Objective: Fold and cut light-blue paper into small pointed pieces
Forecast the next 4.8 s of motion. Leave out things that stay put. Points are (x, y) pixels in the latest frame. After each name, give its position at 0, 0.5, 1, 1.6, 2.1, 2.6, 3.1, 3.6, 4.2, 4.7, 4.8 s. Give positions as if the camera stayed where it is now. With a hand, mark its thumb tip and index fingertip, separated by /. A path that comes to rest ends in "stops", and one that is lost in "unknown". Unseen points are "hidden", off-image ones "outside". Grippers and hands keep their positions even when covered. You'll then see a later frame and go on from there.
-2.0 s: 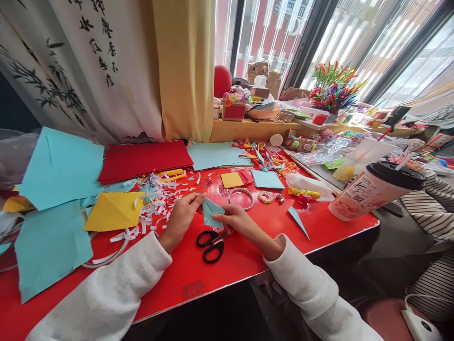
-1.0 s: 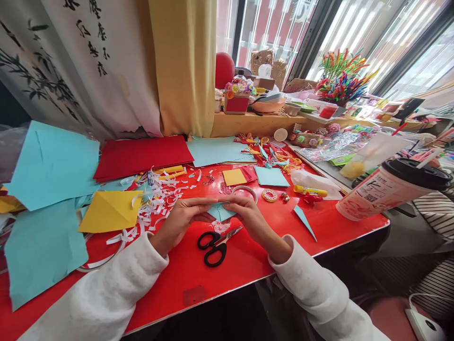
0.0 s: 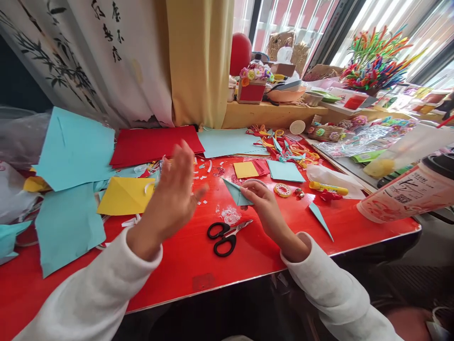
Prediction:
folded light-blue paper piece: (236, 194) (235, 193) (227, 202) (230, 201) (229, 202) (231, 210) stops
left hand: (210, 201)/(204, 170) (184, 178)/(192, 166) (220, 187)/(219, 197) (224, 184)/(224, 192) (222, 185)/(223, 195) (226, 189)/(226, 197) (226, 189)/(222, 201) (225, 188)/(223, 200) (225, 189)/(222, 201) (227, 191)/(225, 199) (228, 192)/(226, 200)
right hand: (243, 189)/(241, 191) (242, 187)/(239, 191) (230, 195)/(225, 195) (231, 196)/(224, 197) (230, 201)/(224, 199) (230, 201)/(224, 205) (227, 202)/(225, 205) (229, 201)/(227, 209) (228, 203)/(229, 212) (229, 199)/(233, 211) (229, 199)/(233, 211)

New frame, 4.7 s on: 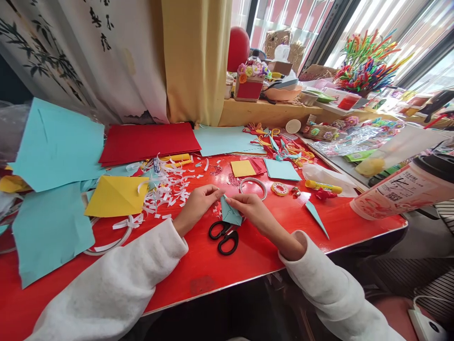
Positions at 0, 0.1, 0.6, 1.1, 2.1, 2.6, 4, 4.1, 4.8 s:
folded light-blue paper piece: (231, 211) (231, 212) (229, 212) (226, 207) (221, 210) (230, 190) (228, 201) (227, 200) (221, 202)
left hand: (226, 191)/(224, 199) (227, 192)/(224, 200) (224, 192)/(223, 198) (220, 189)/(219, 197) (223, 186)/(227, 189) (229, 198)/(230, 184) (227, 199)/(231, 196) (226, 200)/(230, 196) (222, 196)/(223, 198)
right hand: (228, 199)/(232, 211) (228, 199)/(231, 211) (228, 201)/(227, 212) (227, 201)/(223, 207) (225, 209)/(222, 212) (236, 192)/(233, 194) (234, 199)/(229, 198) (234, 198)/(228, 201) (235, 203)/(229, 216)

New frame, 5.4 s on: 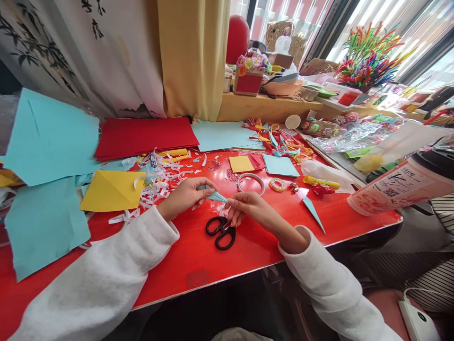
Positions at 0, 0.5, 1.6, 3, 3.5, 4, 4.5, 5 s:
folded light-blue paper piece: (214, 195) (218, 199) (220, 196) (236, 219) (239, 223) (232, 219) (234, 211) (229, 210)
left hand: (217, 190)/(216, 192) (221, 187)/(219, 181) (227, 190)/(221, 195) (226, 191)/(224, 202) (226, 196)/(224, 203) (224, 192)/(222, 199) (229, 196)/(225, 199) (228, 198)/(225, 196)
right hand: (228, 200)/(228, 211) (223, 205)/(217, 210) (222, 211)/(220, 216) (225, 206)/(224, 214) (229, 211)/(223, 216) (229, 205)/(218, 212) (231, 200)/(219, 202) (229, 205)/(218, 200)

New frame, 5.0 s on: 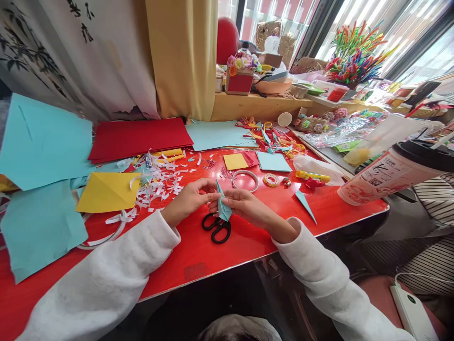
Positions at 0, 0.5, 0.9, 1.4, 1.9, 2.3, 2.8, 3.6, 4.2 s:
folded light-blue paper piece: (223, 205) (222, 201) (220, 204) (222, 206) (223, 205) (276, 161) (247, 146) (233, 161) (244, 154)
thin white tape roll: (245, 182) (245, 182) (245, 182) (245, 182) (245, 182) (247, 181) (242, 182) (220, 162) (226, 167)
left hand: (222, 194)/(219, 192) (220, 191)/(217, 192) (220, 190)/(215, 196) (215, 187)/(213, 198) (218, 187)/(217, 197) (236, 186)/(240, 184) (236, 187)/(237, 190) (227, 155)/(224, 154) (240, 159)/(239, 171)
right hand: (223, 199)/(212, 196) (218, 205)/(213, 208) (217, 210)/(214, 215) (218, 212)/(214, 216) (219, 211)/(216, 215) (271, 166)/(264, 172) (246, 148)/(241, 152) (239, 164)/(238, 167) (248, 152)/(245, 162)

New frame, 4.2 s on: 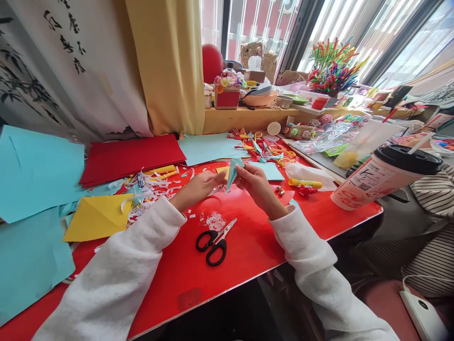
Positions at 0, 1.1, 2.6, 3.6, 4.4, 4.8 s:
thin white tape roll: (216, 185) (213, 178) (214, 180) (214, 206) (221, 205) (222, 207)
left hand: (229, 176)/(231, 187) (218, 168)/(223, 162) (212, 165)/(210, 165) (229, 176)/(220, 154) (225, 174)/(219, 157) (224, 173)/(220, 160)
right hand: (236, 169)/(235, 178) (233, 171)/(230, 177) (232, 173)/(228, 178) (230, 176)/(223, 175) (230, 179)/(221, 175) (230, 178)/(219, 177)

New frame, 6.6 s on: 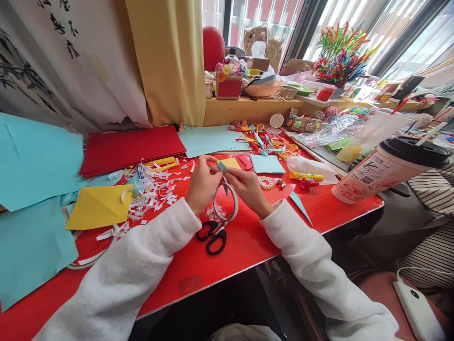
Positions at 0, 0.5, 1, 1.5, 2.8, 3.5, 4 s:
folded light-blue paper piece: (222, 170) (223, 170) (222, 172) (222, 171) (235, 159) stops
thin white tape roll: (226, 202) (225, 204) (224, 205) (225, 208) (222, 199) (222, 202) (214, 196)
left hand: (223, 172)/(217, 162) (222, 174)/(219, 165) (221, 176)/(219, 168) (223, 175)/(220, 168) (231, 179)/(233, 184) (234, 179)/(231, 190) (236, 178)/(229, 196)
right hand: (226, 174)/(218, 170) (226, 174)/(221, 177) (225, 175)/(222, 179) (225, 175)/(223, 177) (238, 162)/(233, 160) stops

